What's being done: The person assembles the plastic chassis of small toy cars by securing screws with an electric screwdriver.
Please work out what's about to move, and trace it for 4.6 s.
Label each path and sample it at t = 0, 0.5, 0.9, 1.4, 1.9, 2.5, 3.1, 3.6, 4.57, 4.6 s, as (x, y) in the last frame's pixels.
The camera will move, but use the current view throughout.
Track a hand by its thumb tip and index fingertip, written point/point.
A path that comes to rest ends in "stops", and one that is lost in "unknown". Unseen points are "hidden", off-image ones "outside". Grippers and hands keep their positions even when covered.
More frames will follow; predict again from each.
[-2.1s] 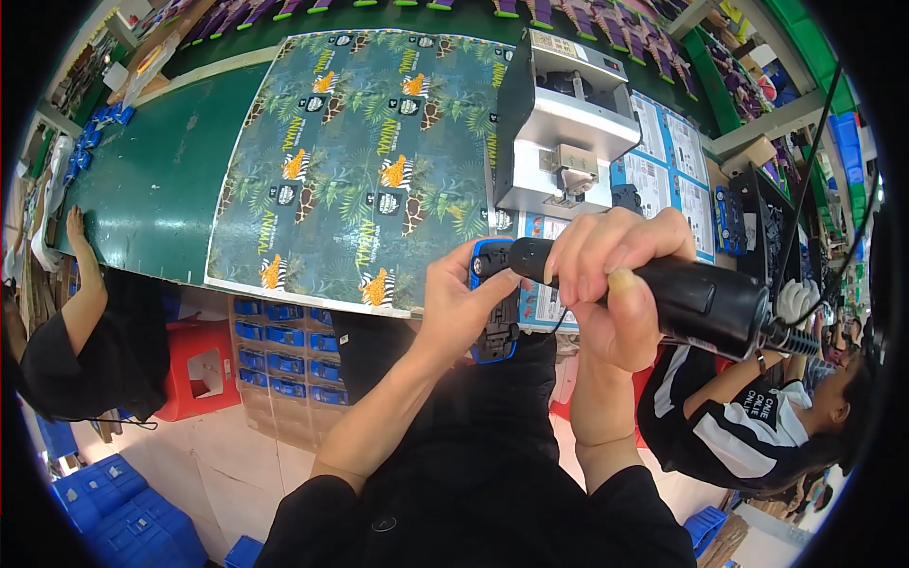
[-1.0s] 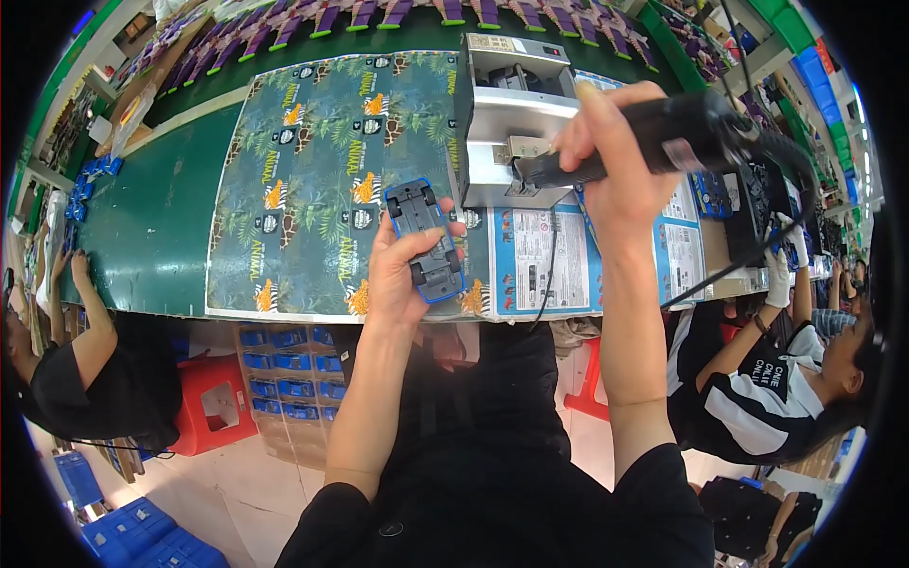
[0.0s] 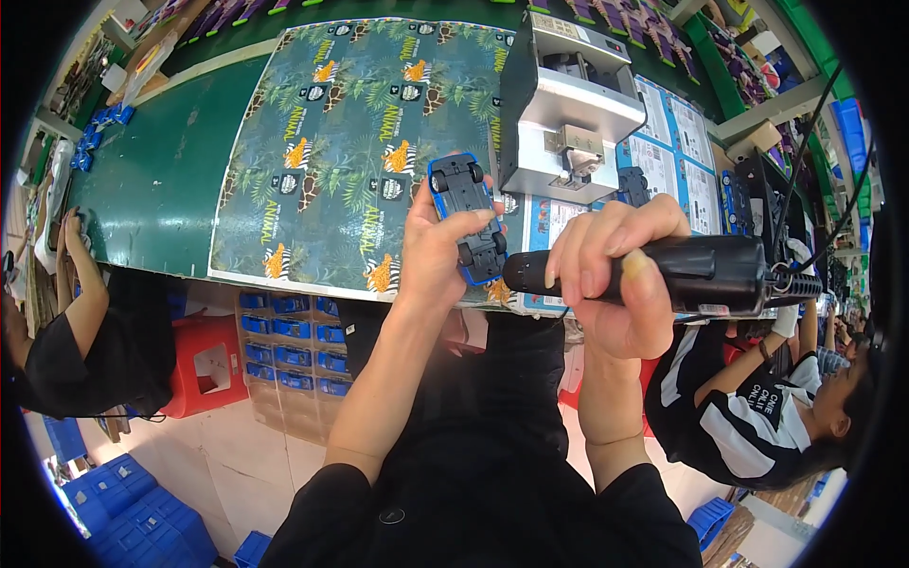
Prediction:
black electric screwdriver: (646, 274) (616, 282) (624, 290) (708, 312) (716, 316) (759, 356) (770, 327) (706, 148) (634, 240) (625, 240)
blue toy car: (467, 220) (452, 210) (451, 212) (357, 205) (131, 151) hidden hidden hidden hidden hidden
blue toy car: (632, 189) (632, 189) (632, 189) (632, 189) (632, 189) (619, 230) (591, 270) (435, 258) (480, 272) (478, 272)
left hand: (488, 217)/(466, 166) (486, 210)/(471, 169) (517, 195)/(510, 171) (407, 241)/(412, 158) (302, 205)/(277, 162) (640, 245)/(621, 181) (606, 261)/(598, 220) (414, 208)/(436, 199) (497, 243)/(493, 226) (497, 244)/(493, 226)
right hand: (637, 264)/(622, 239) (595, 325)/(588, 266) (651, 296)/(625, 269) (750, 311)/(726, 288) (755, 319)/(737, 304) (764, 368)/(753, 340) (803, 333)/(791, 312) (646, 93)/(655, 117) (620, 229)/(608, 199) (614, 232)/(598, 202)

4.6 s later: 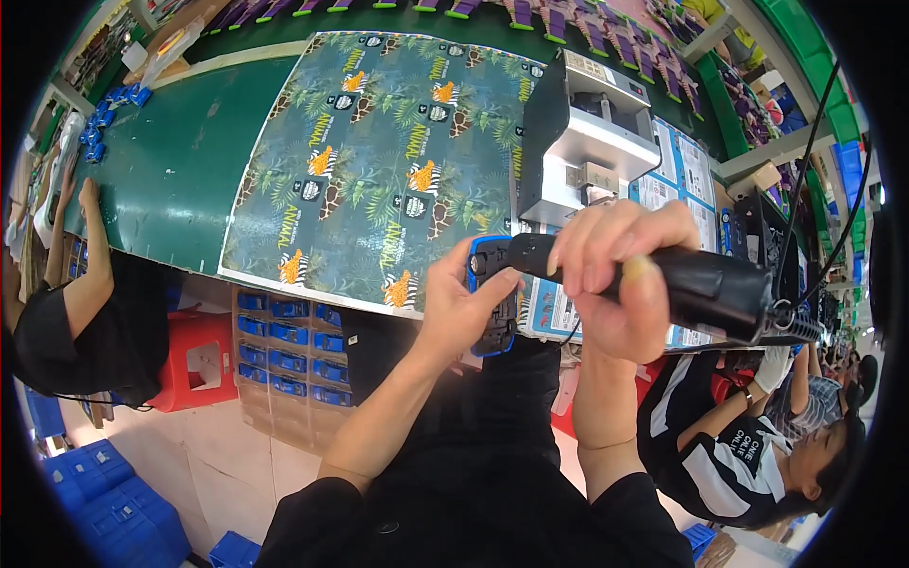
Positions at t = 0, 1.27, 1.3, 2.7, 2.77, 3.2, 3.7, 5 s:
black electric screwdriver: (650, 280) (719, 208) (720, 205) (652, 325) (652, 321) (649, 321) (627, 328) (699, 366)
blue toy car: (493, 295) (496, 272) (499, 273) (500, 254) (500, 250) (483, 232) (472, 241) (469, 212)
left hand: (516, 270)/(512, 253) (475, 263)/(465, 207) (477, 264)/(465, 205) (501, 262)/(476, 198) (502, 263)/(477, 199) (504, 261)/(483, 198) (506, 262)/(486, 198) (442, 157)/(466, 165)
right hand: (643, 273)/(629, 245) (708, 162)/(706, 175) (700, 155)/(697, 171) (625, 380)/(644, 312) (632, 379)/(640, 311) (689, 417)/(672, 329) (621, 426)/(628, 322) (727, 394)/(713, 349)

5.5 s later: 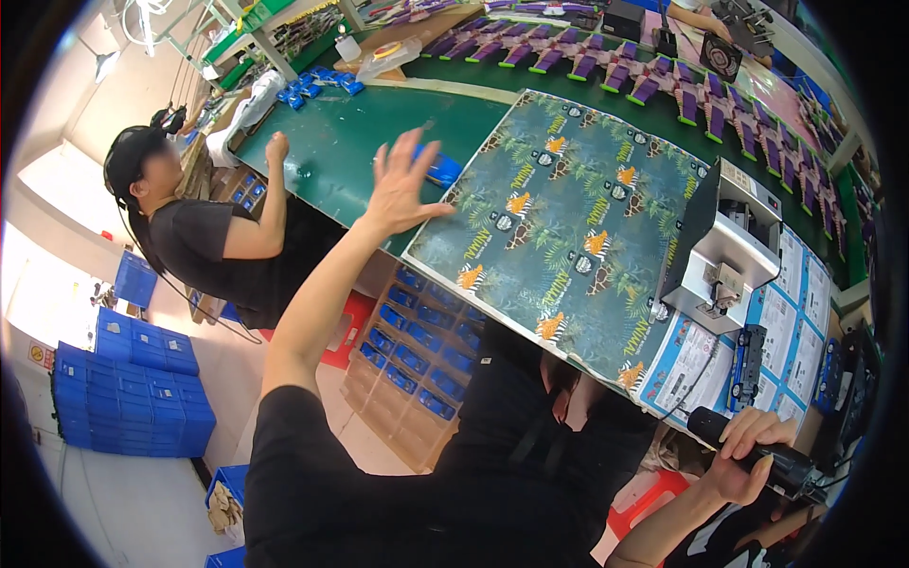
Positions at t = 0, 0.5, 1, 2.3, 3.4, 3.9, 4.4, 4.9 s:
black electric screwdriver: (753, 450) (762, 475) (777, 511) (749, 498) (736, 535) (725, 546) (737, 522) (762, 466)
blue toy car: (439, 169) (326, 108) hidden hidden hidden hidden hidden hidden
blue toy car: (746, 366) (746, 366) (729, 361) (685, 393) (659, 343) (673, 333) (658, 344) (650, 367)
left hand: (452, 209)/(436, 146) (651, 360)/(660, 332) (737, 369)/(744, 305) (724, 352)/(728, 374) (684, 317)/(686, 312) (698, 309)/(699, 304) (682, 320)/(684, 314) (669, 346)/(669, 338)
right hand: (765, 464)/(766, 437) (771, 496)/(772, 468) (756, 496)/(766, 484) (734, 484)/(721, 488) (728, 517)/(710, 517) (752, 521)/(725, 525) (752, 496)/(736, 499) (771, 440)/(763, 442)

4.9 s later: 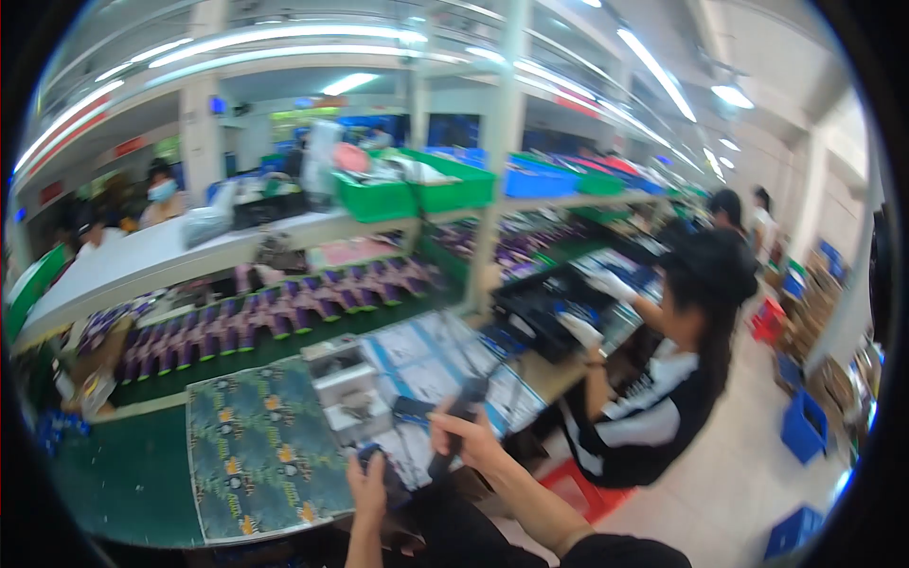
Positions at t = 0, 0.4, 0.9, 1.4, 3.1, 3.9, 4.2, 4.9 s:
black electric screwdriver: (456, 426) (432, 411) (427, 413) (424, 417) hidden (425, 367) (433, 373) (423, 385)
blue toy car: (384, 476) (380, 480) (390, 478) (389, 479) (399, 460) (382, 486) (387, 478) (349, 486)
left hand: (375, 457)/(373, 454) (377, 463)/(376, 459) (387, 461)/(385, 454) (390, 464)/(384, 456) (409, 461)/(397, 448) (391, 473)/(383, 464) (389, 464)/(383, 456) (338, 466)/(341, 464)
right hand: (437, 418)/(440, 423) (424, 408)/(423, 415) (433, 394)/(426, 404) (439, 390)/(429, 403) unknown

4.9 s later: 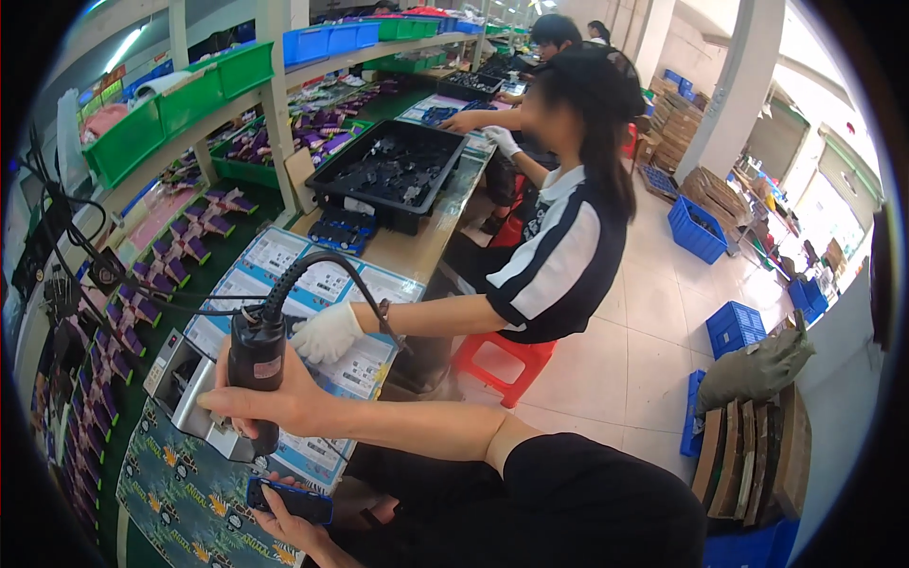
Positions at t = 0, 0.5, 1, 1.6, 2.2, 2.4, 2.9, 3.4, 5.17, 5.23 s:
black electric screwdriver: (259, 381) (284, 410) (338, 425) (326, 373) (301, 357) (310, 362) (260, 380) (233, 379) (271, 477) (269, 479)
blue toy car: (290, 501) (283, 494) (271, 489) (279, 514) (289, 539) (298, 495) hidden (289, 554) (323, 525) (322, 526)
left hand: (263, 491)/(265, 482) (256, 481)/(253, 475) (249, 472)/(236, 467) (233, 497)/(223, 485) (241, 540)/(242, 519) (284, 491)/(283, 484) unknown
right hand: (212, 403)/(227, 396) (226, 436)/(247, 420) (272, 442)/(302, 432) (284, 402)/(295, 396) (291, 410)/(287, 386) (314, 367)/(307, 368) (250, 352)/(251, 358) (228, 345)/(209, 346) (272, 455)/(255, 450) (270, 459)/(255, 452)

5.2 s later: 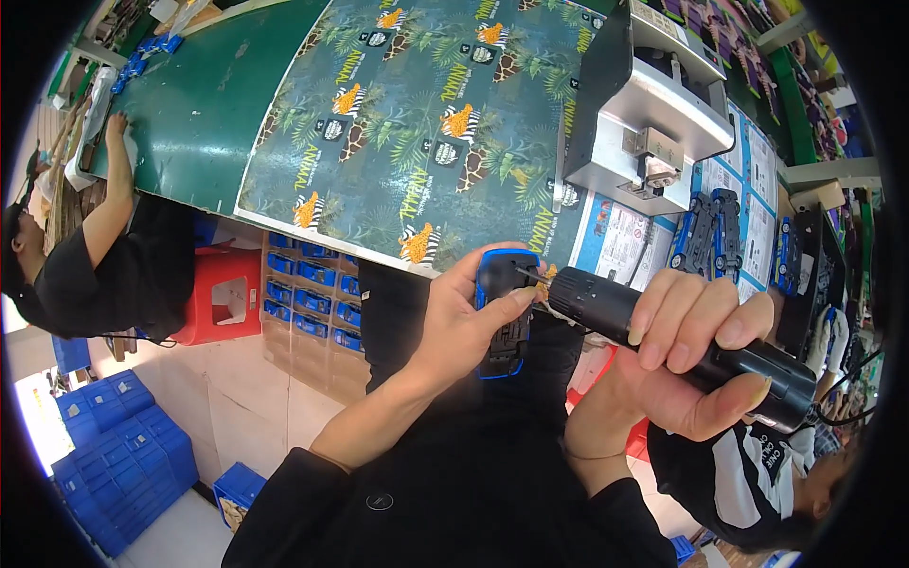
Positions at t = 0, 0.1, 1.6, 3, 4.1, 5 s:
black electric screwdriver: (682, 345) (680, 343) (789, 227) (699, 356) (754, 392) (758, 415)
blue toy car: (504, 312) (503, 312) (501, 247) (527, 251) (326, 125) (79, 154)
blue toy car: (690, 237) (690, 237) (690, 237) (690, 237) (690, 237) (673, 259)
left hand: (530, 295)/(526, 250) (530, 293)/(527, 253) (533, 258)/(533, 198) (545, 259)/(551, 211) (310, 186)/(333, 101) (683, 281)/(677, 222)
right hand: (764, 421)/(739, 335) (760, 419)/(736, 334) (806, 188)/(786, 161) (666, 454)/(677, 360) (776, 418)/(768, 383) (760, 429)/(760, 395)

